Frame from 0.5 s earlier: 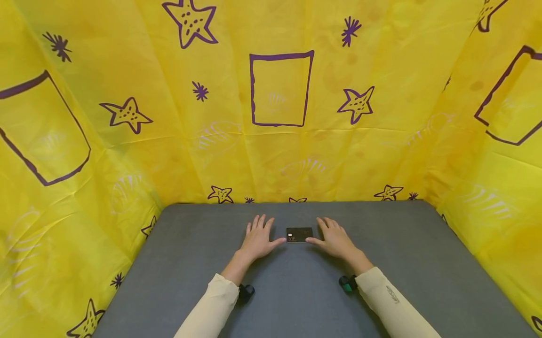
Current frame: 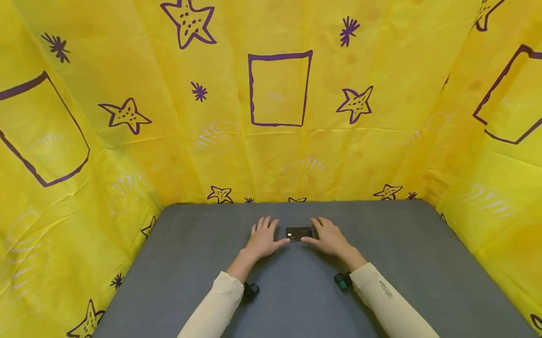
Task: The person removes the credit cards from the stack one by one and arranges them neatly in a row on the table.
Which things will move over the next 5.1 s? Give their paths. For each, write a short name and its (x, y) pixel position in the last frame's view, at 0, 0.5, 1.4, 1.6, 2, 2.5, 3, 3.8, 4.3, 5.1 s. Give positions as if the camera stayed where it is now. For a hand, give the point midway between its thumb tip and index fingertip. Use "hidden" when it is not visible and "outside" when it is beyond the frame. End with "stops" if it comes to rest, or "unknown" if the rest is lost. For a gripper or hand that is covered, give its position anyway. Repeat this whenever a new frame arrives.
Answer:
left hand: (281, 231) (285, 233) (289, 237) (289, 237) (290, 236) (291, 236) (290, 236) (288, 231) (287, 229) (280, 236)
right hand: (305, 230) (302, 232) (301, 237) (301, 238) (302, 238) (302, 238) (302, 237) (300, 231) (301, 230) (295, 236)

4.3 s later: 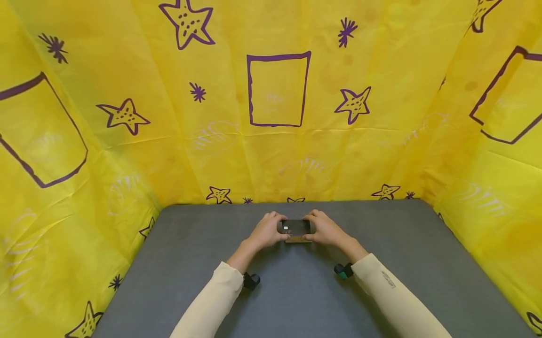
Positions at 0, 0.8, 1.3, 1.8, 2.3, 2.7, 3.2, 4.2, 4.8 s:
black credit card: (296, 226) (290, 233) (281, 240) (266, 246) (250, 253) (240, 257) (230, 262) (224, 267) (224, 268)
left hand: (286, 230) (279, 236) (268, 244) (254, 250) (237, 258) (226, 262) (216, 267) (209, 272) (210, 273)
right hand: (300, 230) (294, 236) (285, 243) (270, 249) (254, 257) (244, 261) (233, 266) (226, 273) (226, 274)

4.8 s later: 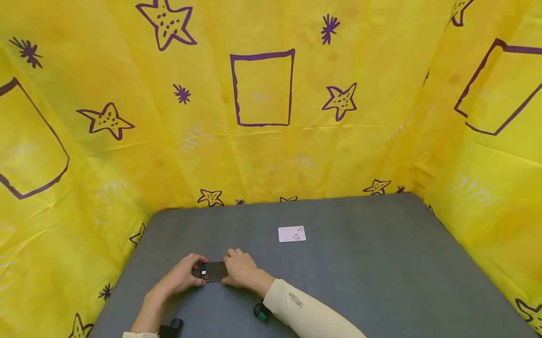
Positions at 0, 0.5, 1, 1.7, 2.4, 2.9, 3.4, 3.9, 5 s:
left hand: (202, 277) (202, 278) (202, 278) (202, 277) (214, 253) (228, 240) (250, 233) (268, 234) (280, 236)
right hand: (218, 277) (219, 277) (219, 277) (221, 271) (246, 249) (262, 238) (278, 231) (294, 229) (294, 235)

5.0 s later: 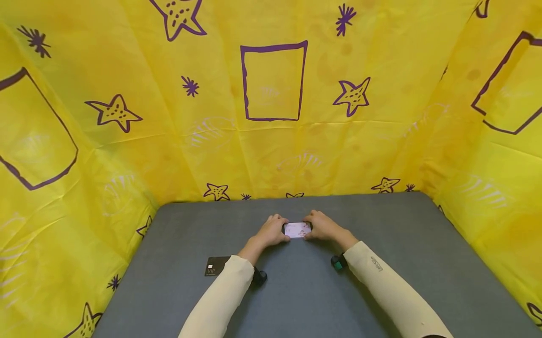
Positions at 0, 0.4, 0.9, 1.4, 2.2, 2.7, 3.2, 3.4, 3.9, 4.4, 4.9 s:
pale pink floral credit card: (297, 230) (297, 230) (298, 230) (298, 229) (295, 230) (294, 232) (291, 234) (290, 235) (286, 241) (279, 246) (267, 255)
left hand: (287, 232) (287, 233) (287, 231) (286, 230) (285, 230) (283, 230) (279, 233) (277, 235) (272, 240) (264, 247) (254, 255)
right hand: (301, 232) (301, 233) (301, 232) (301, 231) (300, 230) (298, 231) (295, 233) (293, 235) (288, 240) (281, 245) (271, 255)

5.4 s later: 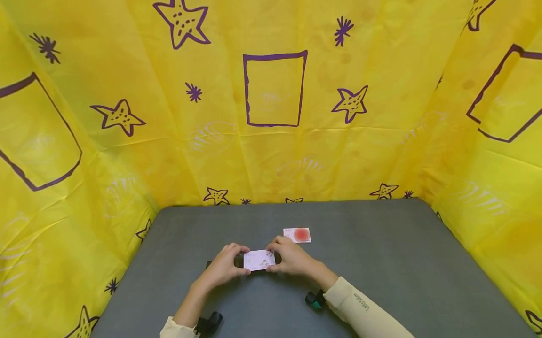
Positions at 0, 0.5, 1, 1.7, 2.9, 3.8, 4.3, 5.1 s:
pale pink floral credit card: (259, 260) (253, 266) (251, 268) (251, 268) (251, 268) (257, 265) stops
left hand: (246, 265) (240, 271) (237, 274) unknown
right hand: (263, 264) (257, 270) (253, 272) (254, 273) (256, 273) (267, 248) (277, 237) (290, 226)

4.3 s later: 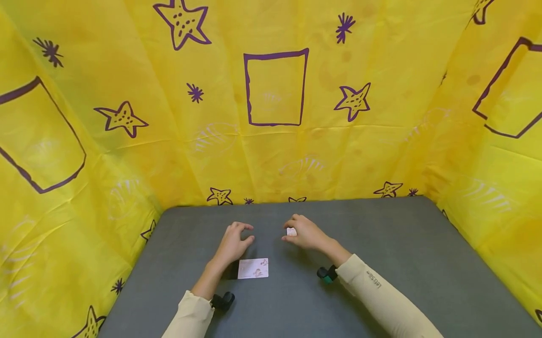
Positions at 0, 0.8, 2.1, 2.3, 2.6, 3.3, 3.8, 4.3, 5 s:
left hand: (249, 235) (262, 228) (284, 234) (287, 235) stops
right hand: (280, 236) (293, 226) (303, 229) (303, 231) stops

